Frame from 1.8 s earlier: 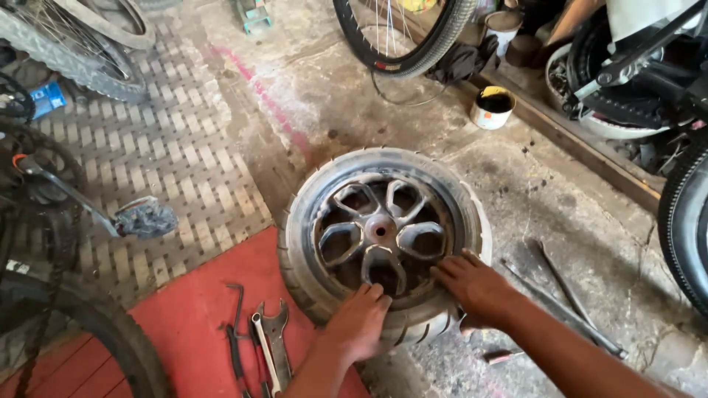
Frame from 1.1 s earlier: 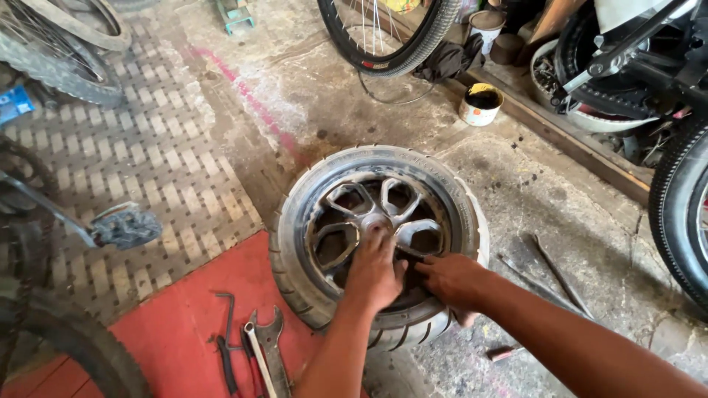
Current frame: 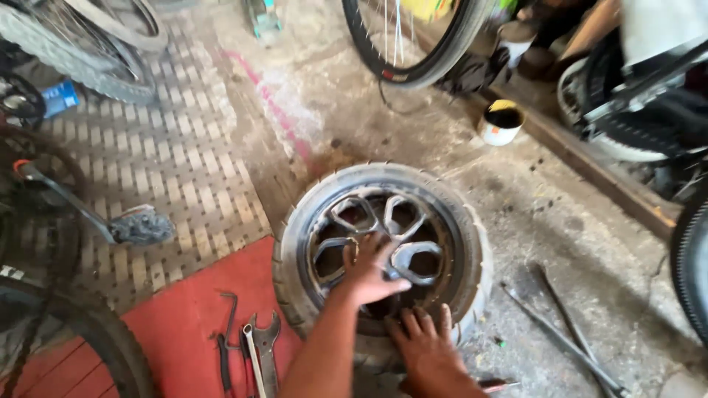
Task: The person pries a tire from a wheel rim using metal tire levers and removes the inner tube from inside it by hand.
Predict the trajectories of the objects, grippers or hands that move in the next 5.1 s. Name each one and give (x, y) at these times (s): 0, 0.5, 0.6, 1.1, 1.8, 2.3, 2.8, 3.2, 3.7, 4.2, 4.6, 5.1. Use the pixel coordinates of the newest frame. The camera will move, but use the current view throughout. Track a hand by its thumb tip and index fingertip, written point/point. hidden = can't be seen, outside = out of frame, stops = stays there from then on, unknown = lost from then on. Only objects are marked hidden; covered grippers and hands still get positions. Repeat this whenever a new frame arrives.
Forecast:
scooter wheel with worn gray tire: (382, 259) (398, 255) (399, 258) (421, 270) (429, 273) (432, 270) (437, 255) (456, 253) (399, 268) (416, 257) (429, 250) (426, 237)
left hand: (402, 284)/(388, 236) (379, 279)/(341, 246) (393, 278)/(357, 264) (382, 348)/(388, 323) (333, 285)/(326, 274) (334, 249)/(338, 226) (370, 245)/(365, 216) (419, 226)/(399, 175) (348, 193)/(348, 175) (377, 182)/(371, 179) (405, 166)/(394, 160) (398, 157)/(396, 152)
right hand: (407, 383)/(392, 316) (463, 330)/(438, 298) (493, 312)/(484, 278) (402, 336)/(403, 318) (349, 343)/(378, 296) (448, 243)/(432, 233) (467, 233)/(431, 229) (533, 199)/(462, 201) (473, 227)/(424, 212) (488, 242)/(436, 213) (533, 235)/(455, 203) (459, 226)/(436, 210)

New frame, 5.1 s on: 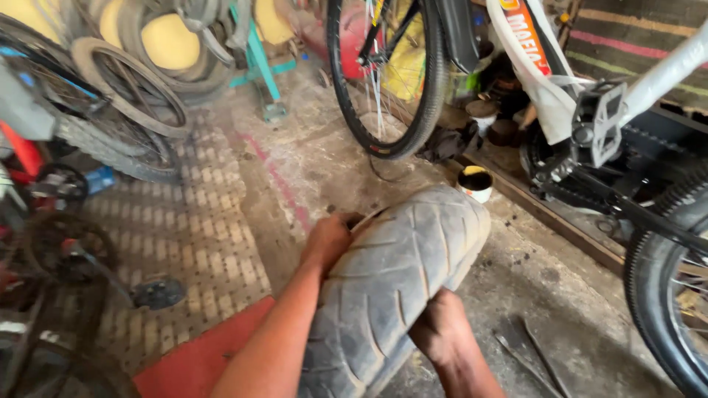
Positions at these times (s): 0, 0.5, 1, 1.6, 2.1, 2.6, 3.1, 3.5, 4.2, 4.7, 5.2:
scooter wheel with worn gray tire: (393, 290) (379, 284) (403, 280) (377, 276) (387, 292) (360, 320) (349, 307) (348, 296) (408, 304) (416, 282) (476, 287)
gray-blue rubber inner tube: hidden hidden hidden (416, 302) (429, 311) (377, 341) (343, 353) (356, 327) hidden hidden hidden
left hand: (364, 223)/(364, 218) (354, 217)/(364, 209) (386, 216)/(384, 219) (347, 209)/(351, 200) (362, 229)/(369, 225) (286, 303)/(297, 295) (332, 274)/(280, 225) (335, 245)/(292, 199) (366, 282)/(373, 282) (369, 262)/(360, 270) (387, 291)/(381, 289)
right hand: (419, 279)/(400, 265) (449, 246)/(416, 235) (450, 253)/(431, 240) (457, 278)/(421, 281) (483, 261)/(438, 269) (421, 256)/(391, 245) (317, 324)/(336, 283) (351, 307)/(364, 277) (472, 264)/(418, 264) (486, 252)/(437, 256) (481, 266)/(482, 280)

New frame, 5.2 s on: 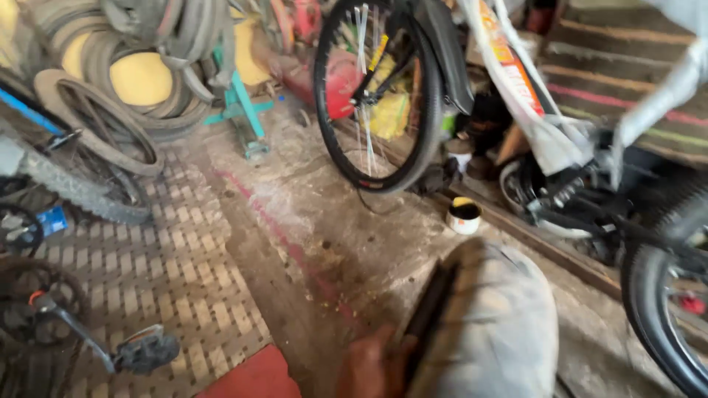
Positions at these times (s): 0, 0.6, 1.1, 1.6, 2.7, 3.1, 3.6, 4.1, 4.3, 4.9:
scooter wheel with worn gray tire: (485, 326) (430, 359) (394, 352) (388, 340) outside outside outside (348, 397) (346, 395) outside
gray-blue rubber inner tube: hidden hidden outside (490, 345) outside outside (474, 379) (479, 378) (475, 367) (487, 371)
left hand: (404, 339)/(395, 337) (361, 352)/(360, 341) (343, 359)/(351, 337) (345, 348)/(350, 324) (339, 387)/(341, 381) outside (334, 397)/(327, 362) (332, 355)/(276, 311) (321, 366)/(276, 312) (328, 351)/(291, 307)
right hand: (482, 304)/(481, 318) (488, 290)/(446, 295) (469, 291)/(423, 298) (429, 336)/(418, 327) (494, 302)/(448, 317) (438, 377)/(410, 360) outside/(375, 346) outside outside (385, 328)/(342, 351)

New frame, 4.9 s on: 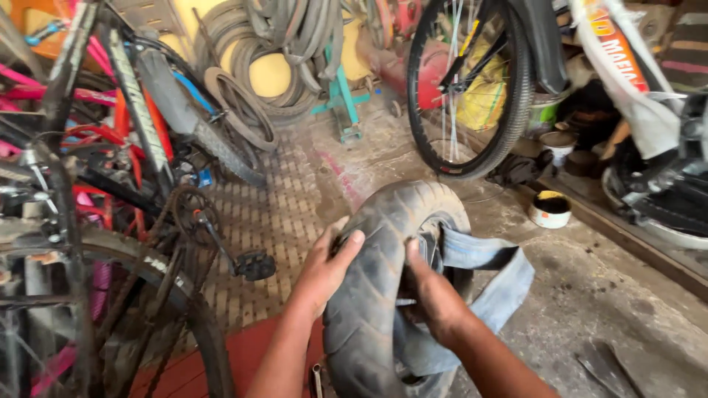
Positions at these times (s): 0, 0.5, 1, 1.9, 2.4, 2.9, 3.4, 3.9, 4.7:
scooter wheel with worn gray tire: (393, 290) (419, 302) (435, 301) (436, 296) (461, 297) (414, 260) (420, 263) (410, 273) (420, 266)
long metal tire lever: (591, 375) (591, 375) (591, 375) (591, 375) (591, 375) (591, 375) (598, 389) (618, 287) (467, 245)
left hand: (367, 239)/(348, 218) (422, 269)/(411, 251) (439, 279)/(426, 261) (397, 264)/(412, 272) (403, 256)/(415, 259) (390, 239)/(400, 236) (391, 230)/(401, 233) (391, 245)/(390, 246) (422, 239)/(427, 241)
right hand: (414, 239)/(383, 262) (451, 229)/(418, 247) (464, 266)/(437, 267) (451, 280)/(438, 283) (496, 207)/(507, 218) (580, 352)/(595, 343) outside (652, 338)/(649, 316) (498, 301)/(489, 273)

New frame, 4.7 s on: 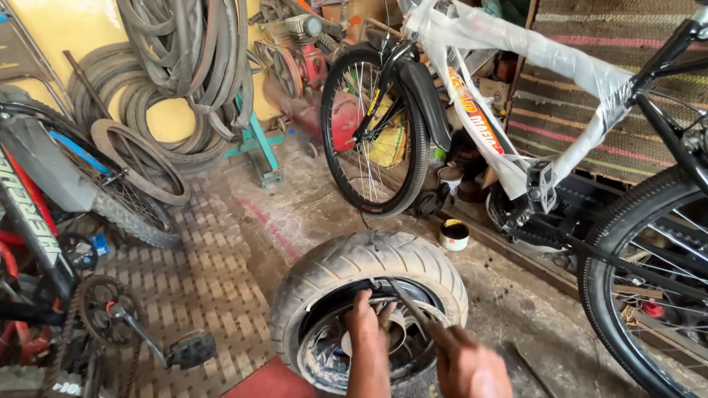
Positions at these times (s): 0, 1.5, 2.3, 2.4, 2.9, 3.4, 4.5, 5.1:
long metal tire lever: (418, 313) (410, 300) (405, 293) (403, 295) (400, 284) (395, 282) (408, 296) (520, 387)
right hand: (441, 343)/(431, 319) (439, 312)/(425, 305) (438, 306)/(420, 301) (433, 313)/(418, 310) (432, 288)/(418, 285) (428, 286)/(419, 290) (433, 310)/(420, 300) (534, 358)/(538, 350)

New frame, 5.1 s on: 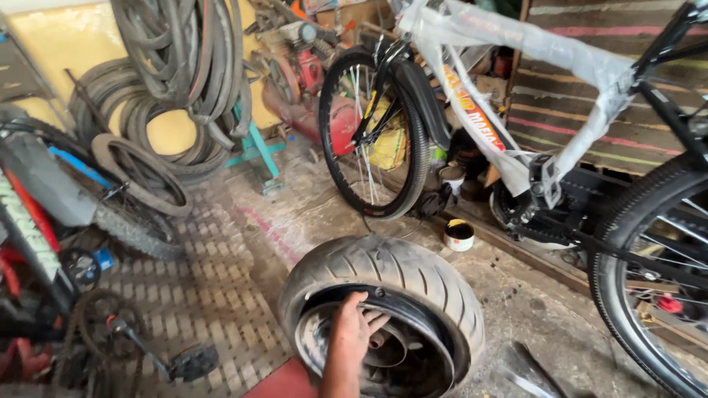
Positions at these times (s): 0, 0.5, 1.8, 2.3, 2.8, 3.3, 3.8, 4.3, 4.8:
scooter wheel with worn gray tire: (382, 317) (353, 343) (350, 344) (360, 343) (353, 338) (328, 336) (364, 330) (350, 329) (349, 329)
gray-blue rubber inner tube: hidden (405, 329) (427, 324) (434, 329) (424, 331) (397, 331) (427, 329) (472, 340) (490, 300)
left hand: (363, 294)/(371, 291) (313, 313)/(312, 315) (303, 323)/(303, 326) (313, 320)/(312, 325) (310, 311)/(308, 315) (286, 316)/(283, 315) (320, 289)/(316, 296) (282, 263)/(287, 275) (326, 288)/(294, 277)
right hand: (543, 356)/(547, 348) (458, 326)/(453, 327) (392, 310)/(361, 315) (404, 319)/(372, 323) (373, 348)/(368, 350) (411, 346)/(420, 344) (412, 332)/(411, 326) (484, 311)/(485, 311) (494, 289)/(511, 274)

